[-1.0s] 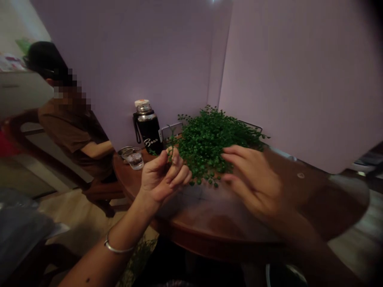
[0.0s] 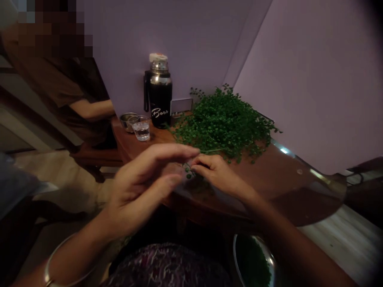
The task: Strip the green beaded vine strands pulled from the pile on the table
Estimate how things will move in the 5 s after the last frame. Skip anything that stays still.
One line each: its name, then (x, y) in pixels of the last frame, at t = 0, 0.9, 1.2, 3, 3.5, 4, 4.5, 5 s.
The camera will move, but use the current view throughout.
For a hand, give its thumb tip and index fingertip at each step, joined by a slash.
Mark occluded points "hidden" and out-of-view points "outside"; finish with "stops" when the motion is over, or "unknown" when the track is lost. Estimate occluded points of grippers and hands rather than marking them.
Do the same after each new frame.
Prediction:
left hand: (178, 174)/(186, 155) (195, 174)/(192, 179) (196, 175)/(193, 181) (198, 177)/(197, 183) (193, 172)/(190, 177) (196, 175)/(195, 180) stops
right hand: (195, 167)/(193, 173) (218, 156)/(219, 159) (200, 168)/(199, 173) (217, 168)/(216, 175) (251, 164)/(249, 166) (212, 174)/(217, 185) (213, 172)/(213, 181) (216, 189)/(224, 201)

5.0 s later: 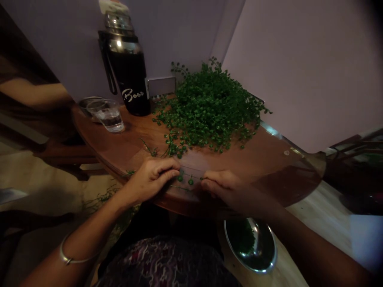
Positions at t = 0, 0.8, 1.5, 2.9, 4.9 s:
green beaded vine strand: (175, 167) (171, 165) (169, 165) (158, 158) (152, 155)
left hand: (179, 171)/(179, 176) (175, 166)/(173, 174) (174, 166)/(171, 172) (163, 153)/(159, 158) (150, 150)/(144, 156)
right hand: (203, 182)/(212, 196) (250, 182)/(261, 200) (187, 172)/(194, 185) (184, 160)/(186, 165) (214, 148)/(206, 134)

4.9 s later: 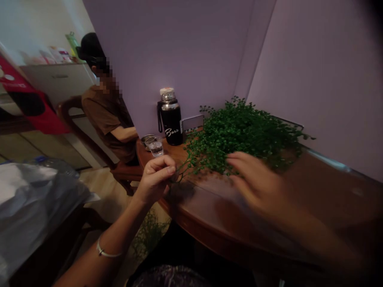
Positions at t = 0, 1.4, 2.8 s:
left hand: (175, 169)/(172, 174) (130, 197)/(124, 202) (155, 144)/(146, 136)
right hand: (227, 173)/(220, 161) (208, 170)/(202, 166) (209, 172)/(203, 165)

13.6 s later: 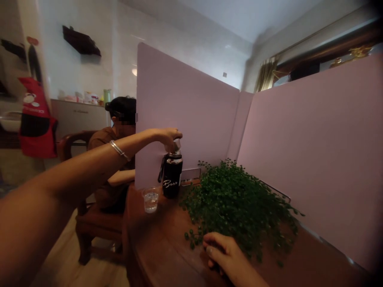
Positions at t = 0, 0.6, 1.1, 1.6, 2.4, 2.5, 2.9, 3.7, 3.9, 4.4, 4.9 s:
green beaded vine strand: hidden hidden hidden (218, 205) (217, 224) (216, 225) (212, 221) (210, 231) (208, 232) (220, 234) (209, 232)
left hand: (171, 150)/(179, 143) (181, 152)/(185, 142) (189, 222)/(196, 220) (214, 180)/(216, 186) (237, 222)/(229, 215) (236, 222)/(231, 218) (228, 213)/(232, 210) (227, 223)/(229, 224) (225, 228)/(227, 229) (232, 223)/(230, 224) (226, 226)/(223, 225)
right hand: (207, 249)/(201, 244) (207, 250)/(200, 245) (206, 243)/(201, 234) (224, 207)/(224, 209) (233, 222)/(235, 228) (233, 223)/(234, 227) (248, 212)/(249, 212) (228, 221)/(236, 233) (228, 230)/(236, 240) (229, 220)/(242, 235) (233, 236)/(247, 247)

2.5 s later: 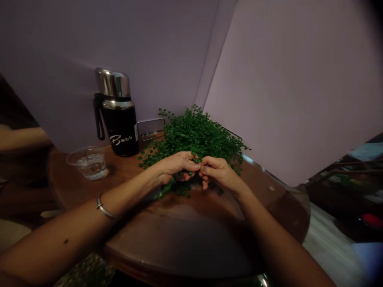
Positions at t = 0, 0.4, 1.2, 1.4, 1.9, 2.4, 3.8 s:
green beaded vine strand: (183, 175) (178, 173) (177, 182) (175, 183) (187, 182) (175, 184) (171, 200)
left hand: (204, 168)/(198, 165) (196, 162)/(200, 157) (195, 171)/(196, 171) (193, 176)/(194, 176) (199, 170)/(198, 171) (194, 175)/(191, 174) (197, 195)/(193, 193)
right hand: (201, 169)/(201, 172) (216, 157)/(216, 156) (195, 169)/(202, 176) (196, 177)/(202, 182) (197, 167)/(207, 177) (200, 181)/(212, 186) (194, 198)/(204, 204)

